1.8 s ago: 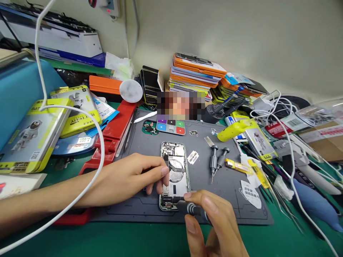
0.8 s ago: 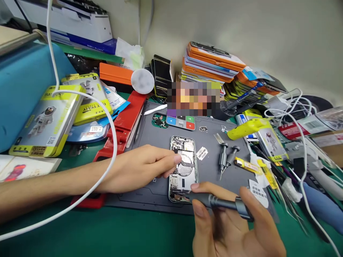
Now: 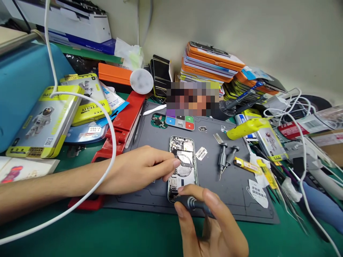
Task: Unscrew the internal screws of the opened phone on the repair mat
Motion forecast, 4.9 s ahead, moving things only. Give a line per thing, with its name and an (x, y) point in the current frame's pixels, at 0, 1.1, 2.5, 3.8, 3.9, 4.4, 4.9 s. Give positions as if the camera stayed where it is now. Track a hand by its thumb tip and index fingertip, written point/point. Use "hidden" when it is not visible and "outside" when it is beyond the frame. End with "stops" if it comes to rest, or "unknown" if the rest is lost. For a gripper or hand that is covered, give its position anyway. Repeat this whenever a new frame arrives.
gray precision screwdriver: (193, 204) (191, 209) (190, 209) (232, 208) (222, 202) (198, 198) (193, 204)
left hand: (182, 164)/(162, 180) (182, 165)/(163, 181) (180, 167)/(160, 178) (179, 188)/(175, 194) (181, 179)/(177, 185) (182, 170)/(165, 182) (182, 179)/(171, 184)
right hand: (184, 200)/(201, 191) (202, 215)/(209, 204) (200, 212)/(208, 202) (215, 198)/(270, 194) (211, 196)/(255, 186) (192, 198)/(210, 181) (200, 212)/(211, 195)

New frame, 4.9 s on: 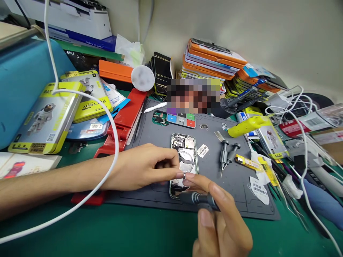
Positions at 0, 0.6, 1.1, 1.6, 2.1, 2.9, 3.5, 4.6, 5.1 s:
gray precision screwdriver: (196, 199) (221, 198) (212, 193) (211, 199) (224, 198) (200, 195) (195, 206) (200, 200) (218, 200)
left hand: (185, 175)/(173, 180) (178, 190)/(177, 195) (184, 165)/(175, 176) (185, 163)/(170, 177) (186, 175)/(172, 180) (185, 173)/(171, 181) (185, 174)/(169, 180) (189, 167)/(167, 176) (190, 182)/(177, 183)
right hand: (202, 207)/(215, 189) (205, 193)/(249, 181) (202, 193)/(229, 176) (207, 206)/(227, 188) (211, 194)/(253, 180) (193, 196)/(216, 179) (206, 213)/(214, 201) (180, 211)/(209, 181) unknown

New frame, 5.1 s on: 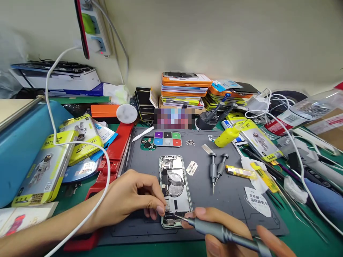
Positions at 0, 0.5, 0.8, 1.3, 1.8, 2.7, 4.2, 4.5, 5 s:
gray precision screwdriver: (189, 223) (205, 220) (205, 217) (207, 215) (210, 211) (206, 212) (217, 228) (215, 226) (216, 223)
left hand: (171, 207)/(162, 209) (168, 209)/(169, 210) (167, 210)/(170, 211) (167, 209)/(169, 213) (168, 204)/(172, 210) (167, 212)/(171, 217) (163, 122)/(163, 123) (159, 121)/(163, 114) (165, 164)/(164, 171)

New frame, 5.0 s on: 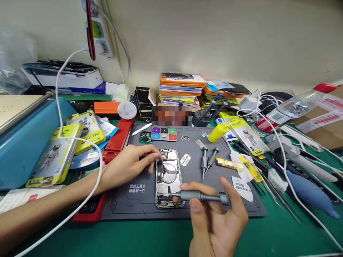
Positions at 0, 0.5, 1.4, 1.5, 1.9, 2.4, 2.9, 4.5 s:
gray precision screwdriver: (200, 196) (185, 196) (171, 196) (174, 201) (174, 203) (195, 126) (190, 119) (190, 126)
left hand: (161, 153)/(160, 160) (164, 172)/(163, 184) (164, 173)/(158, 187) stops
right hand: (198, 197)/(221, 180) (179, 198)/(196, 179) (183, 213)/(179, 189) (192, 210)/(185, 192) (179, 205)/(178, 191) (192, 127)/(187, 115) (187, 121)/(184, 111) (182, 128)/(184, 120)

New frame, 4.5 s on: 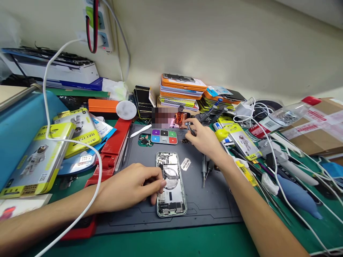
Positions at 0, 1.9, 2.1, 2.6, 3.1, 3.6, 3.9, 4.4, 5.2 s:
gray precision screwdriver: (190, 129) hidden hidden (193, 127) (193, 128) (218, 130) (217, 182) (209, 184) (199, 192)
left hand: (167, 180)/(160, 195) (168, 181)/(159, 195) (168, 180)/(159, 194) (167, 181)/(158, 195) (167, 179)/(160, 194) (164, 174)/(144, 183) (166, 169)/(153, 182) (172, 194)/(166, 196) (168, 196)/(165, 197)

